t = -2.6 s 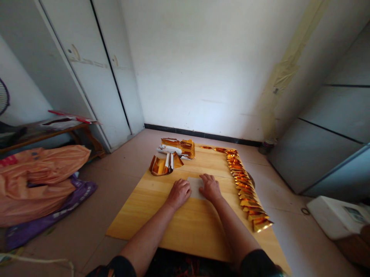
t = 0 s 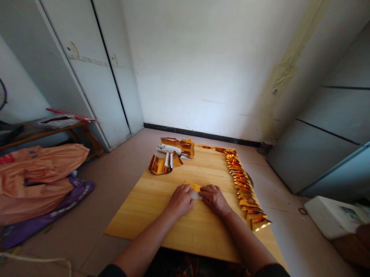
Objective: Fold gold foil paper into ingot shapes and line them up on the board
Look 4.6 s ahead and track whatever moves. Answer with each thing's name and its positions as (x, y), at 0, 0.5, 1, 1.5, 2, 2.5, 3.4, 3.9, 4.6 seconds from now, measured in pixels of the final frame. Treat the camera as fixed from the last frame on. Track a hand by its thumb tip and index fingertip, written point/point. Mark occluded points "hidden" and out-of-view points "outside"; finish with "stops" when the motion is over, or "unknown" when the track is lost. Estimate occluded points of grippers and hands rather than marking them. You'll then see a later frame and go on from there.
right hand: (202, 197)/(197, 195) (201, 194)/(199, 197) (199, 192)/(200, 193) (200, 191)/(200, 193) (206, 190)/(202, 191) (200, 190)/(197, 190) (198, 200)/(196, 197) stops

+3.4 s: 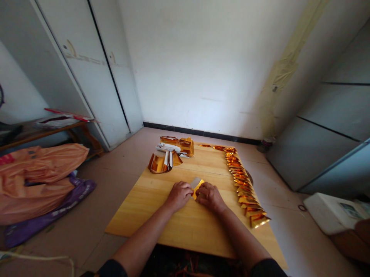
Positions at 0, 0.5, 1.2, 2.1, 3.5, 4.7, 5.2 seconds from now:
left hand: (190, 193)/(194, 195) (190, 197)/(193, 196) (191, 194)/(193, 196) (187, 196)/(191, 198) (188, 199)/(193, 197) (186, 188)/(186, 191) (186, 191)/(189, 193)
right hand: (197, 198)/(196, 195) (195, 197)/(195, 195) (196, 198)/(194, 195) (196, 190)/(196, 194) (200, 190)/(196, 191) (196, 198)/(195, 200) (195, 197)/(196, 201)

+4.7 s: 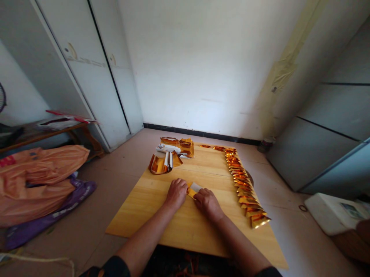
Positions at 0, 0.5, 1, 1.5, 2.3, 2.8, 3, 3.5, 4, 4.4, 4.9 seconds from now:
left hand: (187, 188)/(187, 192) (186, 192)/(189, 194) (190, 196)/(189, 194) (190, 193)/(190, 195) (190, 196)/(193, 195) (187, 199)/(194, 196) (188, 199)/(193, 197) (188, 199)/(195, 195) (190, 199)/(196, 196) (191, 200)/(195, 197) (189, 192)/(189, 192)
right hand: (196, 199)/(195, 201) (195, 198)/(196, 201) (197, 198)/(199, 203) (198, 196)/(198, 198) (201, 193)/(200, 196) (200, 190)/(200, 193) (199, 190)/(201, 193) (199, 190)/(201, 193) (202, 191)/(200, 190) (204, 192)/(199, 190) (194, 200)/(193, 203)

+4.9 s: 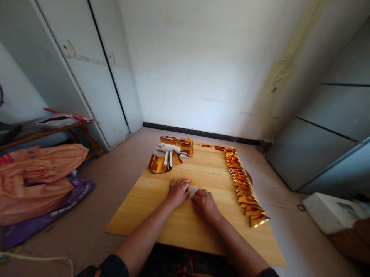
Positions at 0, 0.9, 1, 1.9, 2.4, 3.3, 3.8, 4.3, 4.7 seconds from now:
right hand: (194, 199)/(192, 202) (196, 200)/(193, 194) (197, 199)/(193, 194) (196, 196)/(192, 196) (192, 198)/(189, 194) (194, 196)/(193, 197) (192, 192)/(192, 191) stops

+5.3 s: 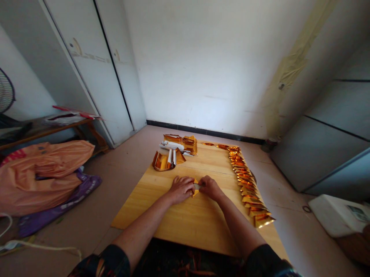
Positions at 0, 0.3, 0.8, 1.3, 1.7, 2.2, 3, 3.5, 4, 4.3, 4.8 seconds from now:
left hand: (192, 193)/(194, 193) (193, 194)/(195, 193) (190, 190)/(196, 191) (190, 190)/(195, 189) (194, 187)/(194, 187) (194, 187)/(195, 185) (194, 185)/(194, 186) (196, 188)/(198, 190) (194, 186)/(197, 187) (194, 185)/(196, 187) (193, 183)/(198, 180)
right hand: (202, 188)/(199, 186) (206, 186)/(201, 186) (195, 198)/(194, 198) (203, 191)/(204, 195) (202, 191)/(202, 192) (201, 190)/(202, 191) (202, 187)/(202, 190) (207, 187)/(206, 190) (208, 186)/(206, 188) (208, 186)/(207, 188) (209, 184)/(207, 185)

